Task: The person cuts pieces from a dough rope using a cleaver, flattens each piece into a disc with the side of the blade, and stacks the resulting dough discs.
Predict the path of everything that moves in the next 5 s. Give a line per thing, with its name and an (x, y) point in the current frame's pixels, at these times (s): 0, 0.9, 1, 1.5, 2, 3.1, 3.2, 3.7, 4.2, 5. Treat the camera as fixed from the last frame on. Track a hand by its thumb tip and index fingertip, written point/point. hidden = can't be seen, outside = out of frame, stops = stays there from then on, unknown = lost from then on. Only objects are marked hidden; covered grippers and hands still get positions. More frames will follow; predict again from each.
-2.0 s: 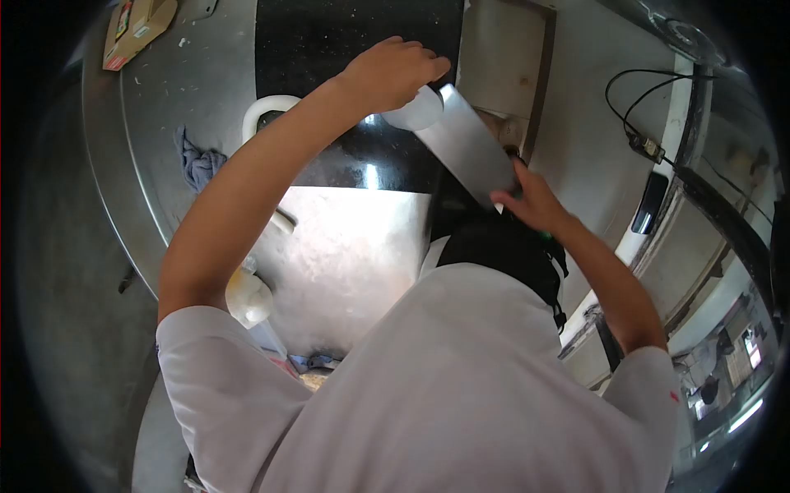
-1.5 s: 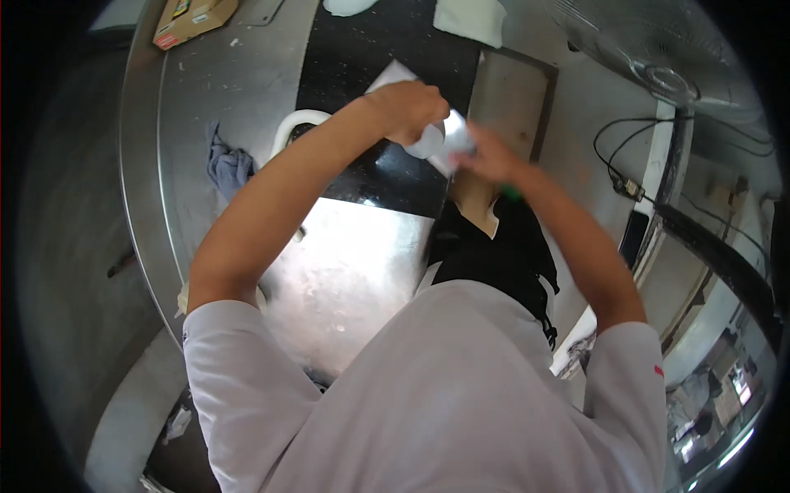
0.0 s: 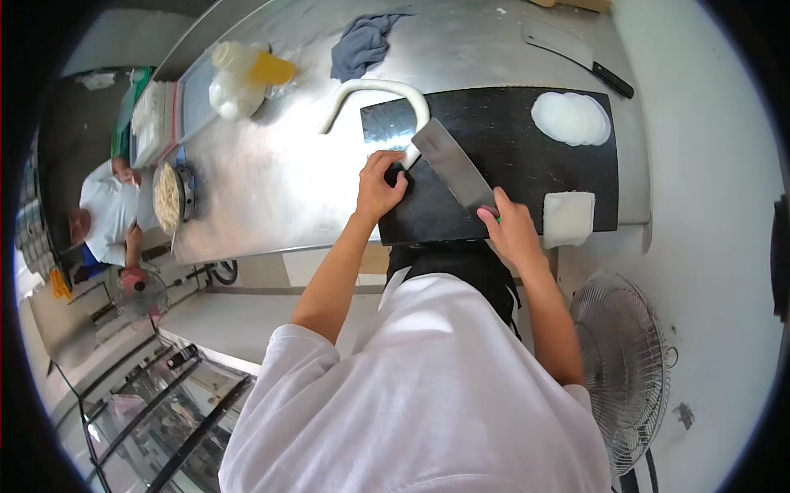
green-handled cleaver: (457, 170) (504, 267) (508, 294) (558, 261) (557, 233) (455, 220) (469, 217) (484, 219) (493, 223) (493, 226)
long white dough rope: (385, 85) (402, 87) stops
white dough piece: hidden (435, 215) (442, 213) hidden hidden hidden (458, 224) stops
left hand: (402, 165)/(401, 152) (439, 210)/(443, 201) (445, 208)/(452, 196) (491, 235)/(507, 186) (482, 250)/(501, 213) (477, 231)/(519, 198) (492, 224)/(536, 193) (497, 234)/(548, 218) (505, 239)/(553, 213) (509, 237)/(554, 201)
right hand: (483, 209)/(493, 191) (473, 286)/(488, 286) (473, 307)/(485, 309) (532, 272)/(524, 273) (548, 245)/(543, 254) (436, 249)/(469, 247) (450, 240)/(483, 240) (453, 238)/(491, 237) (461, 251)/(496, 242) (474, 250)/(506, 234)

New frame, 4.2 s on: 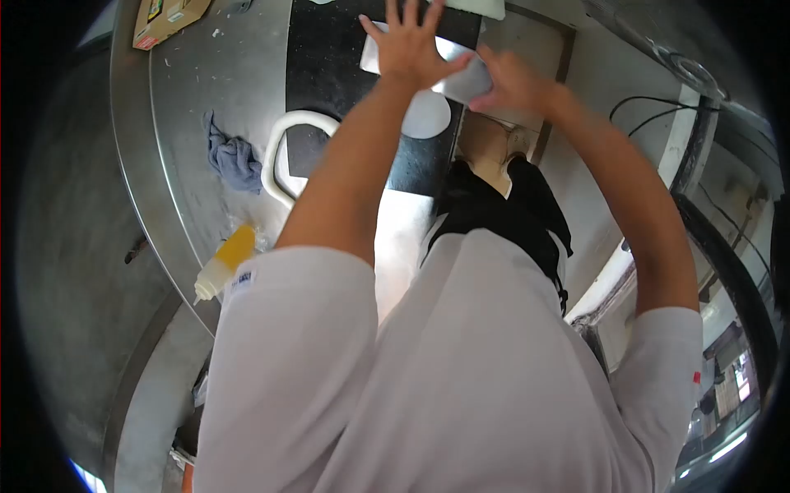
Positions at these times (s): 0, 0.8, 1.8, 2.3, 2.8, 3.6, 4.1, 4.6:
green-handled cleaver: (447, 68) (453, 69) (468, 48) (443, 173) (463, 135) (420, 47) (353, 136) (359, 140)
long white dough rope: (279, 126) (279, 126) (279, 126) (279, 126) (279, 126) (277, 145) (274, 158) (277, 151)
white dough piece: (425, 113) (425, 113) (425, 113) (417, 127) (372, 42) outside outside hidden
left hand: (472, 60)/outside (472, 54)/outside (443, 76)/(462, 9) (403, 101)/(407, 94) (363, 32)/(364, 21) (331, 120)/(308, 128) (359, 177)/(344, 176) (349, 174)/(332, 176)
right hand: (472, 116)/(477, 71) (479, 100)/(472, 57) (460, 42)/(470, 11) (472, 203)/(481, 179) (500, 170)/(506, 150) (473, 48)/(474, 31) (387, 109)/(373, 95) (407, 148)/(402, 122)

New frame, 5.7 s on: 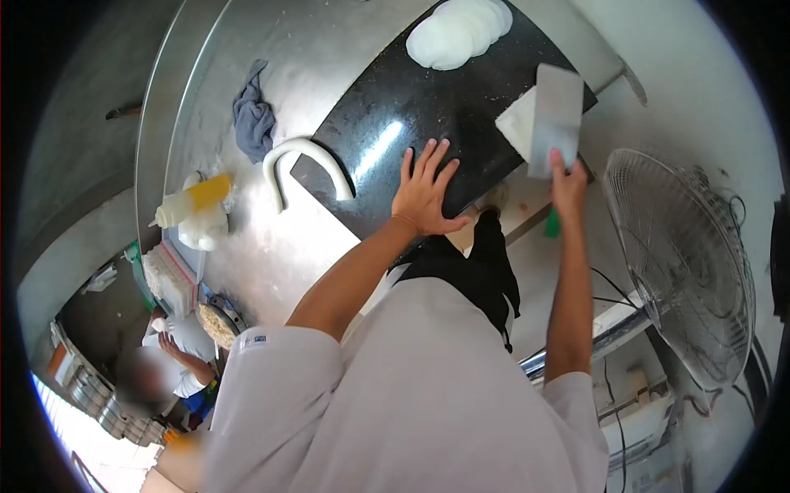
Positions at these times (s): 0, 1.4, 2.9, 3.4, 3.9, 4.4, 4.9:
green-handled cleaver: (555, 126) (430, 215) (459, 191) (459, 193) (443, 204) (446, 196) (456, 207)
left hand: (467, 209)/(454, 151) (456, 214)/(471, 160) (484, 190)/(484, 121) (486, 182)/(484, 113) (465, 202)/(490, 147) (468, 205)/(509, 159) (427, 205)/(461, 219)
right hand: (552, 146)/(556, 154) (429, 248)/(460, 217) (463, 217)/(489, 178) (464, 227)/(480, 190) (442, 238)/(471, 203) (439, 223)/(464, 201) (443, 239)/(463, 219)

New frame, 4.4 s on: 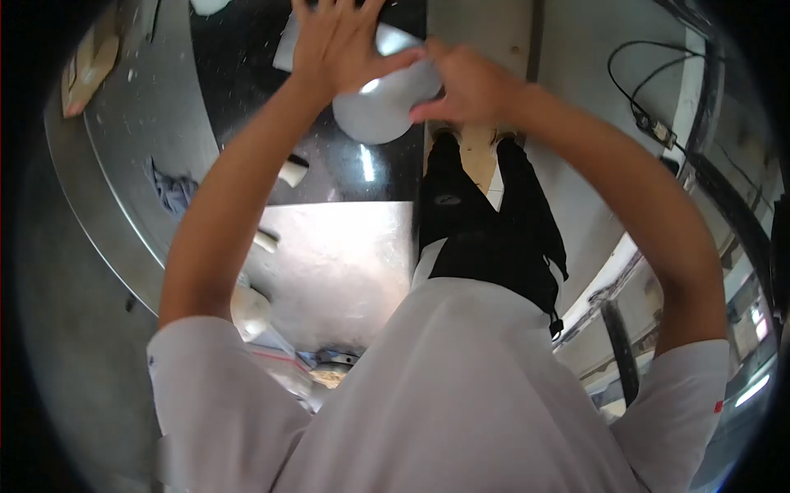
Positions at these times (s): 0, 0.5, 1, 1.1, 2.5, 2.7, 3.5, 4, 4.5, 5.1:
green-handled cleaver: (389, 64) (418, 68) (470, 35) (423, 9) (381, 15) (367, 6) outside outside stops
white dough piece: (373, 111) (374, 122) (360, 118) (358, 121) outside outside outside outside outside outside
left hand: (423, 50)/outside (376, 92)/(423, 64) (357, 82)/(367, 73) (354, 87)/(365, 79) outside outside/(200, 1) outside/(196, 9) outside outside outside
right hand: (418, 101)/(421, 54) (442, 114)/(442, 75) (504, 82)/(506, 50) (462, 63)/(467, 35) (457, 20)/(461, 3) (444, 13)/outside (452, 8)/outside (462, 6)/outside (466, 11)/outside (462, 12)/outside

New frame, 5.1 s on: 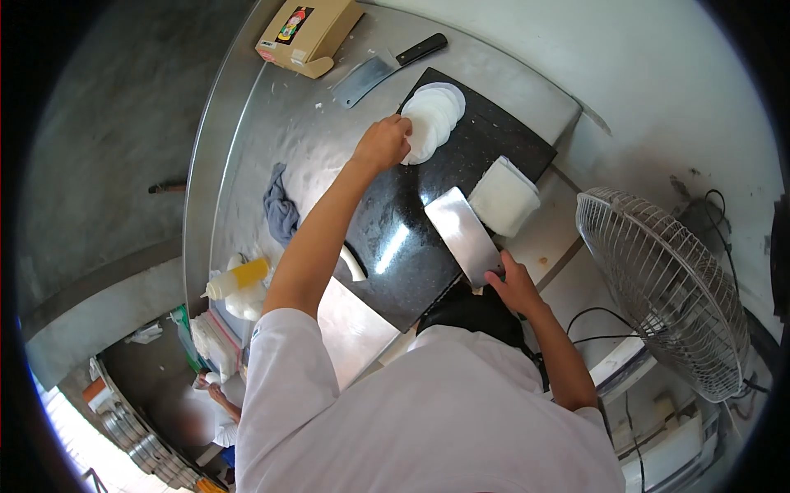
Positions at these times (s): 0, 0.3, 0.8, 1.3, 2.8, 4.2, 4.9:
green-handled cleaver: (465, 237) (465, 236) (465, 235) (465, 235) (465, 236) (366, 262) (499, 301)
long white dough rope: (352, 263) (352, 263) (352, 263) (352, 263) (352, 263) (299, 254) (319, 234)
white dough piece: (420, 137) (418, 137) (418, 137) (411, 135) (405, 149) stops
white dough piece: hidden hidden hidden hidden hidden (365, 271) (427, 285)
left hand: (404, 139)/(406, 132) (404, 142)/(404, 134) (401, 148)/(402, 141) (417, 99)/(411, 90) (382, 153)/(368, 144) (366, 278)/(354, 274) (419, 285)/(423, 263)
right hand: (487, 271)/(499, 259) (487, 270)/(500, 259) (487, 269)/(499, 256) (487, 269)/(499, 257) (485, 272)/(496, 260) (401, 261)/(397, 253) (490, 335)/(500, 326)

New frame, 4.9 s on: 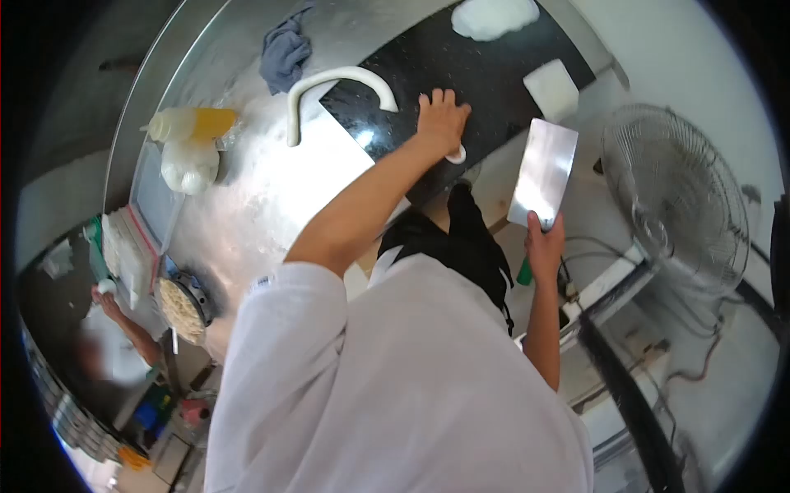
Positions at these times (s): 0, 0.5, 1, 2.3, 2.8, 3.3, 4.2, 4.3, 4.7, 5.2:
green-handled cleaver: (543, 177) (585, 120) (556, 105) (461, 147) (455, 154) (475, 156) (501, 134) (506, 124) (502, 119) (512, 127)
white dough piece: (456, 154) hidden hidden hidden hidden (493, 146) stops
left hand: (451, 149)/(462, 125) (505, 149)/(493, 102) (505, 141)/(485, 101) (486, 153)/(514, 106) (480, 175)/(516, 131) (501, 167)/(527, 118) (519, 137)/(539, 84) (522, 127)/(540, 75) (517, 124)/(559, 88) (479, 116)/(519, 112)
right hand: (530, 213)/(536, 208) (568, 144)/(562, 147) (552, 118)/(556, 131) (453, 185)/(481, 163) (446, 196)/(475, 172) (472, 194)/(502, 165) (502, 166)/(516, 135) (503, 159)/(514, 131) (491, 146)/(518, 128) (519, 126)/(525, 118)

